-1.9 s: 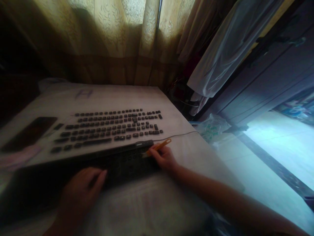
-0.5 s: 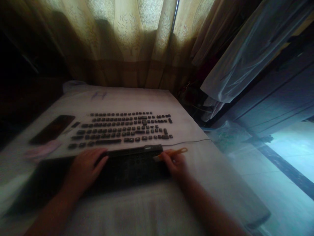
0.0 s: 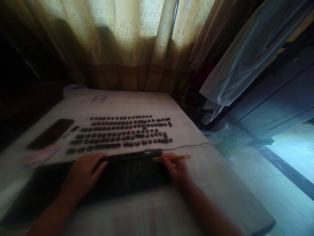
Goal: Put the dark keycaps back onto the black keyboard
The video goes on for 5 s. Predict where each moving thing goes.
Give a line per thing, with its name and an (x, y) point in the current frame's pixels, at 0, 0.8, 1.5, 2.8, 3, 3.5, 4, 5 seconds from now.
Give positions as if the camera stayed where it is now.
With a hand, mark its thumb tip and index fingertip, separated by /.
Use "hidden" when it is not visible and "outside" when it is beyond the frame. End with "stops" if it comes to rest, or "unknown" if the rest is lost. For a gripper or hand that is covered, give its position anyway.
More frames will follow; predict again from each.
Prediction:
left hand: (106, 163)/(105, 156) (106, 163)/(106, 156) (106, 163)/(106, 156) (105, 163)/(105, 156) (104, 163)/(106, 155) (108, 166)/(107, 149) (146, 205)/(157, 192) (136, 179)/(137, 156)

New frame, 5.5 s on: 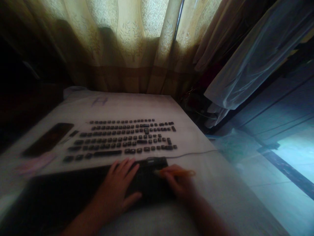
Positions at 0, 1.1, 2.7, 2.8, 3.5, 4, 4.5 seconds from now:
small orange-handled brush: (175, 173) (178, 171) (180, 169) (181, 169) (178, 172) (179, 172) (175, 174)
right hand: (166, 173)/(163, 173) (169, 171)/(166, 171) (171, 168)/(170, 166) (171, 168)/(170, 168) (170, 171)/(168, 171) (170, 171)/(167, 171) (168, 173)/(164, 175)

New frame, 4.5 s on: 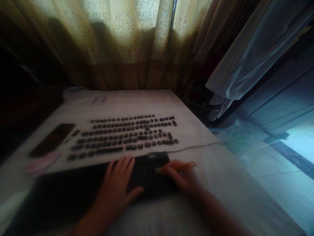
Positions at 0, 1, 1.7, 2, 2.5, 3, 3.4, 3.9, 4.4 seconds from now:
small orange-handled brush: (176, 167) (178, 166) (176, 167) (183, 159) (182, 164) (183, 164) (183, 162) (183, 161) (181, 163)
left hand: (140, 187)/(136, 160) (141, 186)/(135, 161) (141, 187)/(136, 160) (141, 186)/(136, 161) (141, 186)/(135, 161) (141, 186)/(136, 161) (141, 186)/(135, 161) (141, 185)/(135, 161) (100, 158)/(98, 158)
right hand: (168, 167)/(165, 169) (169, 166)/(166, 166) (168, 165)/(167, 166) (176, 157)/(173, 160) (173, 163)/(170, 165) stops

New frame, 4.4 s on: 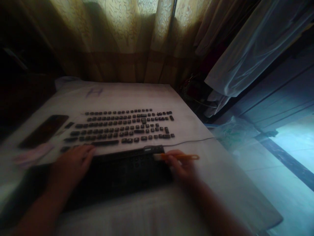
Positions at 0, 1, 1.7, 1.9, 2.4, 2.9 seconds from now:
small orange-handled brush: (176, 157) (174, 157) (179, 155) (175, 158) (179, 156) (185, 154)
right hand: (169, 157)/(166, 156) (168, 157)/(165, 158) (172, 156)/(168, 157) (169, 158)/(166, 158) (171, 157)/(167, 157) (178, 152)/(174, 154)

